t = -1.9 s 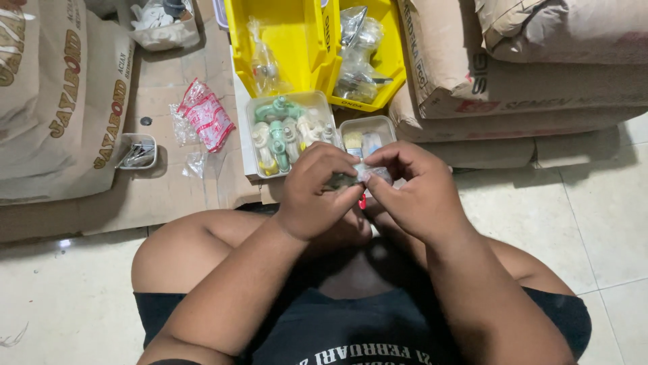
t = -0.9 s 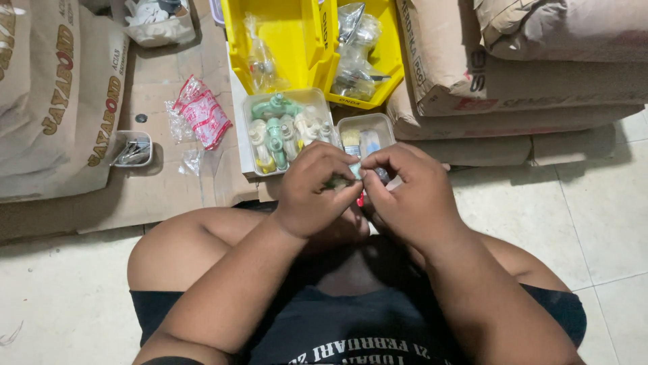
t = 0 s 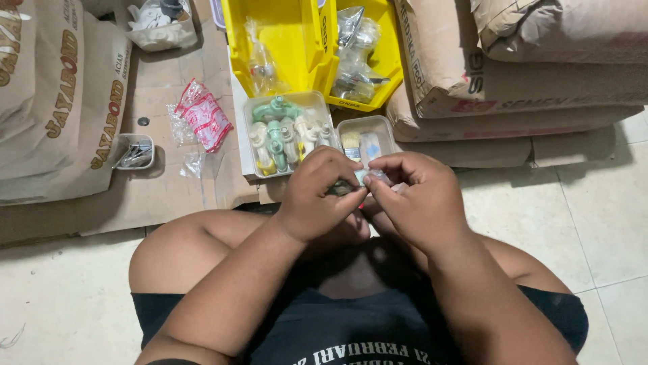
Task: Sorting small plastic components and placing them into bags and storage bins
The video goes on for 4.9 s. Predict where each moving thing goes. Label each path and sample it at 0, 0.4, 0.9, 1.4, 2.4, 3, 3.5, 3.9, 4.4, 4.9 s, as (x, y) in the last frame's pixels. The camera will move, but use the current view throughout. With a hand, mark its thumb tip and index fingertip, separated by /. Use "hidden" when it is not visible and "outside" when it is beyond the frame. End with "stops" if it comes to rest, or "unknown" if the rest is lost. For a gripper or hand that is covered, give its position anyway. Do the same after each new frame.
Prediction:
green plastic faucet in clear wrap: (347, 182) (340, 175) (353, 185) (337, 175) (339, 150) (331, 142) (338, 150) (337, 145) stops
left hand: (365, 180)/(355, 185) (352, 177)/(344, 179) (363, 186)/(354, 195) (350, 171)/(343, 170) (356, 169)/(326, 121) (340, 160)/(321, 129) (345, 167)/(328, 135) (341, 163)/(326, 131) stops
right hand: (373, 184)/(369, 170) (362, 186)/(353, 171) (366, 186)/(358, 171) (355, 171)/(353, 169) (366, 145)/(376, 144) (366, 148)/(362, 137) (369, 146)/(370, 141) (369, 144)/(365, 139) (364, 147)/(370, 140) (359, 144)/(365, 139)

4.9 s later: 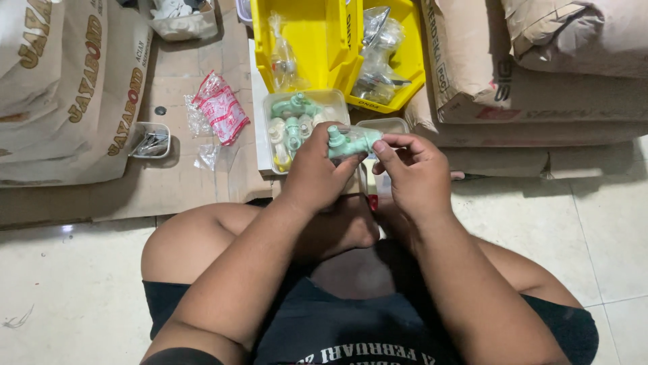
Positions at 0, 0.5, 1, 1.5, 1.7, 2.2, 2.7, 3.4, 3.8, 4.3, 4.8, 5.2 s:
green plastic faucet in clear wrap: (352, 141) (353, 140) (336, 129) (313, 100) (316, 98) (318, 102) (321, 110) (304, 108) (296, 104) stops
clear bag with red-dotted metal valve: (283, 65) (283, 65) (283, 65) (283, 65) (283, 65) (283, 65) (283, 65) (283, 65) (283, 65) (284, 77) (294, 61) (363, 156)
left hand: (357, 158)/(343, 128) (360, 155)/(350, 125) (336, 146)/(340, 113) (304, 117)/(302, 87) (300, 113)/(296, 88) (301, 110)/(303, 89) (299, 124)/(308, 113) (293, 121)/(282, 109) (287, 113)/(278, 108) (282, 109)/(280, 107) (273, 99)/(268, 85) (322, 127)/(316, 107)
right hand: (377, 144)/(383, 139) (382, 139)/(389, 126) (356, 141)/(354, 121) (335, 116)/(333, 93) (335, 113)/(336, 93) (338, 120)/(343, 105) (339, 120)/(342, 116) (327, 100)/(321, 80) (290, 85)/(291, 60) (287, 92)/(286, 60) (302, 89)/(290, 38) (388, 152)/(352, 126)

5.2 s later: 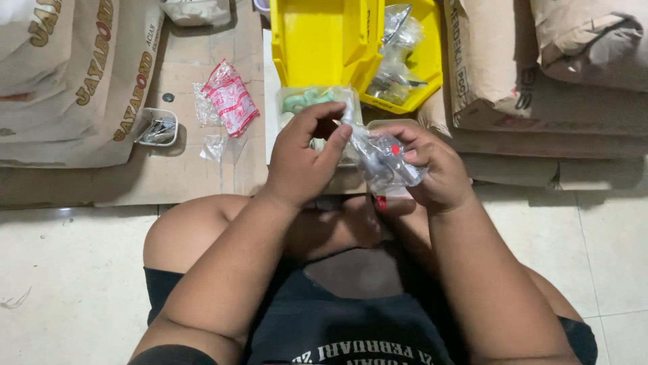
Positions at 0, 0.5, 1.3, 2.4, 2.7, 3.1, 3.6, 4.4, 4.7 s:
clear bag with red-dotted metal valve: (387, 160) (425, 208) (439, 211) (458, 210) (466, 214) (461, 219) (457, 216) (451, 209) (457, 215)
left hand: (346, 128)/(341, 107) (380, 175)/(377, 163) (380, 202)/(384, 188) (421, 212)/(423, 198) (419, 225)/(428, 208) (409, 236)/(424, 213) (420, 233)/(430, 217) (416, 217)/(422, 213) (424, 227)/(425, 216)
right hand: (414, 158)/(376, 128) (444, 185)/(407, 163) (433, 200)/(434, 172) (442, 229)/(448, 210) (440, 217)/(437, 207) (435, 217)/(437, 213) (432, 218)/(437, 215) (433, 213)/(427, 207) (430, 217)/(425, 208)

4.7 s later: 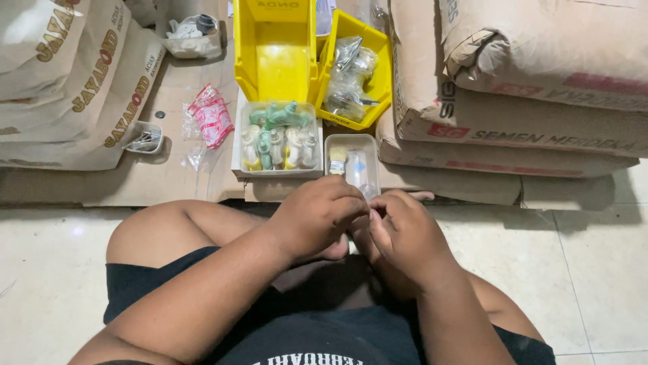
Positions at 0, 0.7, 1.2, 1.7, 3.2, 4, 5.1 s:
clear bag with red-dotted metal valve: (369, 196) (371, 202) (373, 206) hidden (371, 226) (372, 224) (364, 241)
left hand: (361, 220)/(362, 210) (363, 229)/(370, 216) (352, 219)/(362, 210) (364, 232)/(362, 220) (360, 242)/(359, 208) (368, 226)/(365, 214) (357, 238)/(362, 230)
right hand: (371, 214)/(369, 207) (379, 215)/(384, 213) (378, 215)/(374, 206) (372, 218)/(376, 216) (380, 218)/(370, 210) (380, 223)/(373, 210) (375, 239)/(374, 242)

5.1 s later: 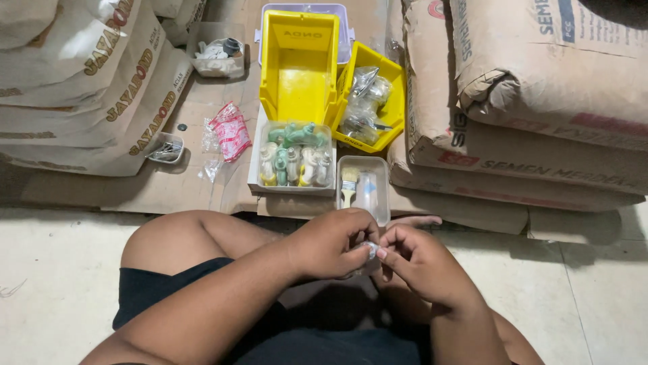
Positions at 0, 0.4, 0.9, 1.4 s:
clear bag with red-dotted metal valve: (371, 254) (372, 249) (379, 232) (385, 245)
left hand: (365, 251)/(370, 243) (367, 246)/(370, 237) (377, 232)/(379, 220) (376, 242)/(384, 231)
right hand: (381, 253)/(380, 256) (382, 248)/(379, 251) (389, 238)/(393, 235) (393, 248)/(396, 241)

